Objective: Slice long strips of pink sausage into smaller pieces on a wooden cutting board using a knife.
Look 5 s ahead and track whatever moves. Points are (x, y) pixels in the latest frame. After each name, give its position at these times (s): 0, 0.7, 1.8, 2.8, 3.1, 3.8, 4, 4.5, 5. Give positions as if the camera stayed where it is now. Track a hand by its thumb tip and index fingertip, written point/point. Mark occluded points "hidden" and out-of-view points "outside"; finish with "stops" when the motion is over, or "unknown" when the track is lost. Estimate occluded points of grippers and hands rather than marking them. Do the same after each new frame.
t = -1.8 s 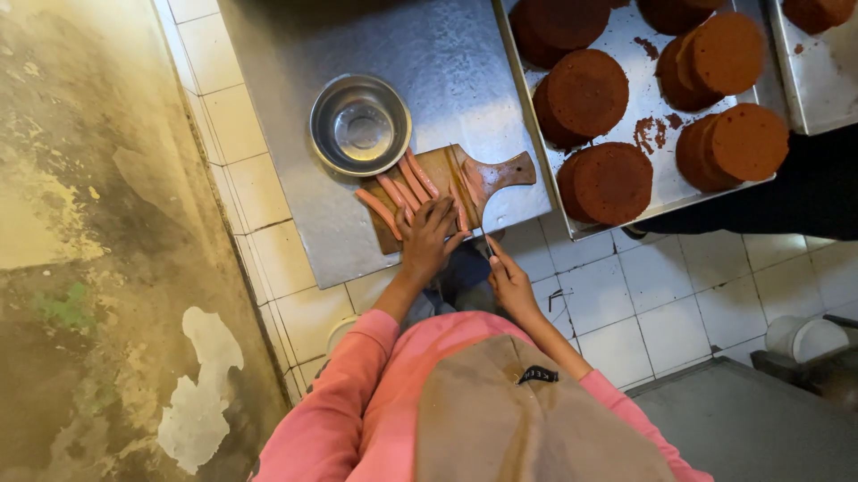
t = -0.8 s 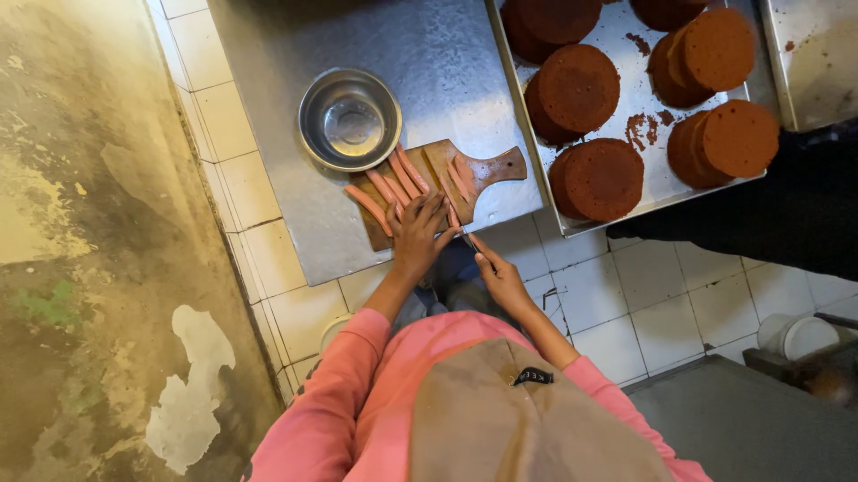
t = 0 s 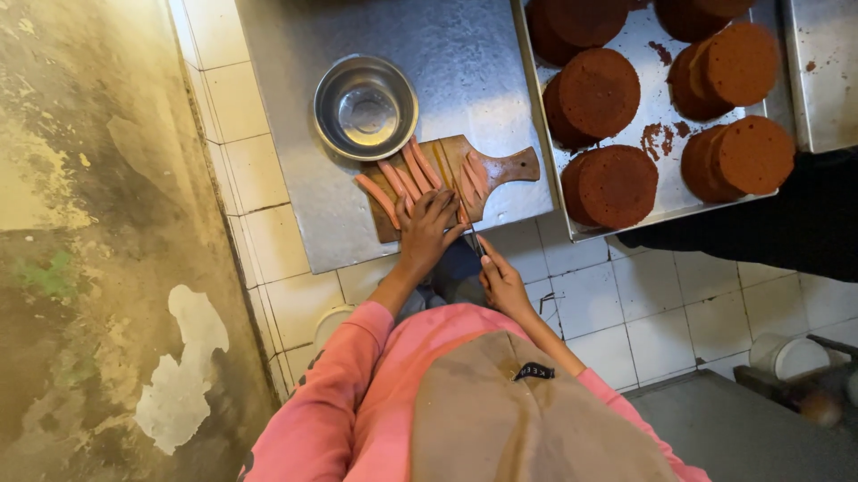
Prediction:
long pink sausage: (460, 212) (461, 211) (461, 209) (458, 207) (459, 207) (457, 206) (456, 206) (454, 195) (447, 197)
left hand: (465, 226)/(455, 201) (466, 227)/(455, 198) (460, 221)/(458, 196) (459, 218)/(456, 203) (460, 219)/(457, 204) (459, 218)/(455, 206) (459, 218)/(453, 206) (455, 214)/(452, 201) (446, 211)/(442, 203)

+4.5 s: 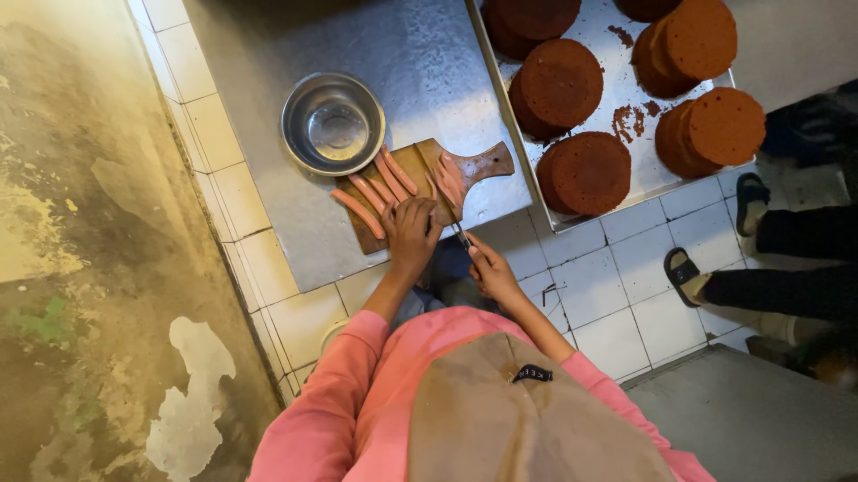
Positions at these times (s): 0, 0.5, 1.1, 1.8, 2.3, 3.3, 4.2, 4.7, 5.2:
right hand: (472, 251)/(464, 235) (471, 251)/(463, 235) (468, 264)/(464, 240) (456, 263)/(454, 238) (467, 258)/(460, 238) (462, 264)/(455, 241) (467, 257)/(460, 238) (463, 263)/(455, 244) (460, 261)/(453, 241)

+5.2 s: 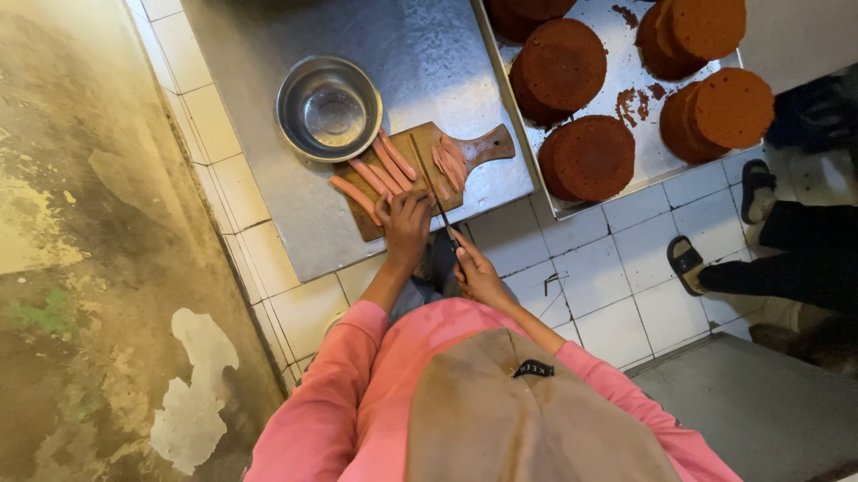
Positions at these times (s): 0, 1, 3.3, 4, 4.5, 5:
black-handled kitchen knife: (441, 210) (443, 211) (485, 182) (462, 201) stops
left hand: (430, 209)/(430, 198) (434, 203)/(432, 194) outside (405, 191)/(400, 175) (409, 173)/(404, 163) (416, 171)/(409, 168)
right hand: (459, 252)/(452, 231) (466, 245)/(455, 228) (493, 217)/(489, 200) (473, 239)/(467, 218) stops

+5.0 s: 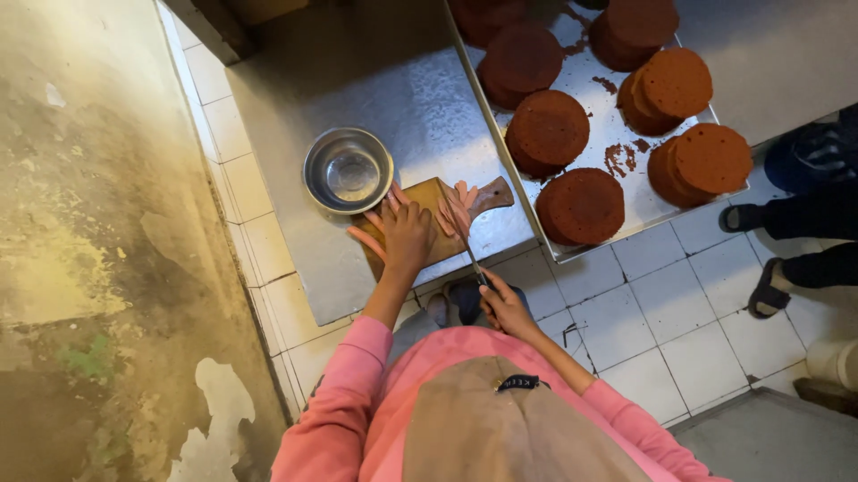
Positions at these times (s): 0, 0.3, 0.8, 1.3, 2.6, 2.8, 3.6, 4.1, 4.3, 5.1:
black-handled kitchen knife: (468, 249) (462, 252) (467, 255) (466, 259) (455, 245) (454, 246) (455, 250) (452, 242) (451, 241) (463, 264)
long pink sausage: (404, 199) (405, 191) (430, 221) (439, 227) (443, 239) stops
left hand: (426, 222)/(419, 220) (425, 223)/(426, 209) (438, 255)/(445, 241) (440, 263)/(448, 249) (441, 248)/(437, 222) (443, 245)/(437, 223) (446, 253)/(439, 226) stops
right hand: (481, 290)/(477, 270) (477, 292)/(472, 272) (479, 293)/(476, 273) (477, 285)/(475, 272) (467, 280)/(463, 257) (468, 281)/(463, 258) (470, 285)/(465, 263) (467, 272)/(463, 251) (469, 275)/(463, 250) (483, 303)/(479, 280)

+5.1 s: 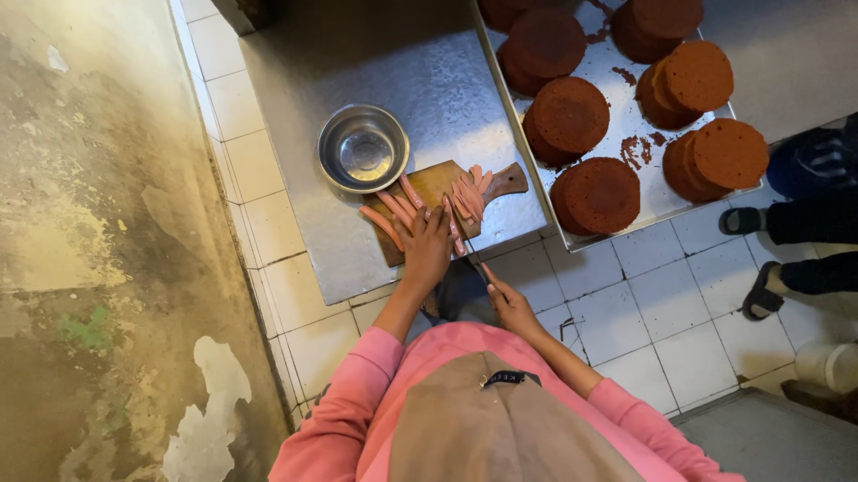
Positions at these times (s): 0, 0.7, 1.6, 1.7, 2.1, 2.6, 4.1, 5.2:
black-handled kitchen knife: (469, 249) (474, 248) (464, 240) (460, 233) (453, 221) (460, 234) (468, 246) (468, 249)
right hand: (488, 289)/(484, 266) (491, 291)/(487, 268) (481, 279)/(476, 257) (478, 270)/(472, 250) (468, 258)/(464, 236) (467, 259)/(462, 238) (485, 287)/(480, 265) (486, 289)/(480, 268)

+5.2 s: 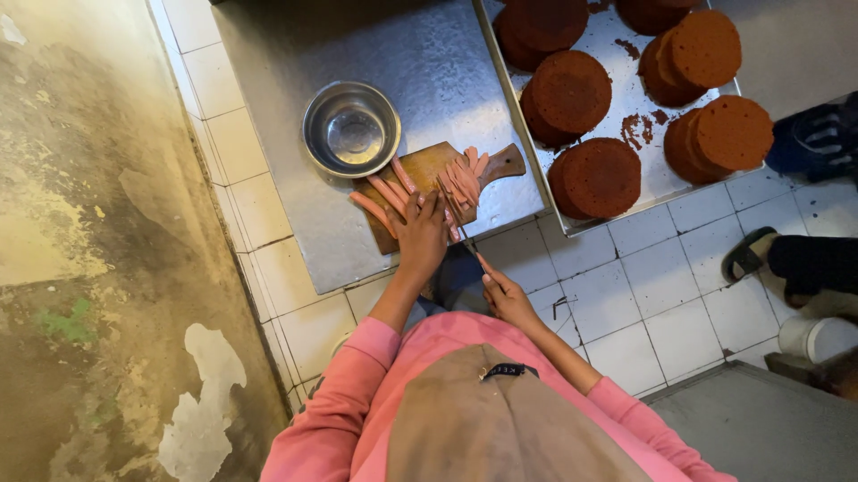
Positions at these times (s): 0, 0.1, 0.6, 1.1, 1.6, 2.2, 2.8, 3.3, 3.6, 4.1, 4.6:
black-handled kitchen knife: (465, 238) (468, 240) (459, 224) (455, 219) (453, 217) (456, 216) (459, 215) (455, 222) (453, 222) (455, 222) (463, 216)
right hand: (484, 280)/(478, 258) (490, 284)/(482, 263) (476, 261)/(469, 242) (463, 248)/(460, 226) (463, 248)/(459, 225) (470, 248)/(466, 221) (476, 249)/(467, 228) (473, 255)/(465, 232) (472, 259)/(466, 236) (472, 255)/(466, 235) (482, 256)/(476, 230)

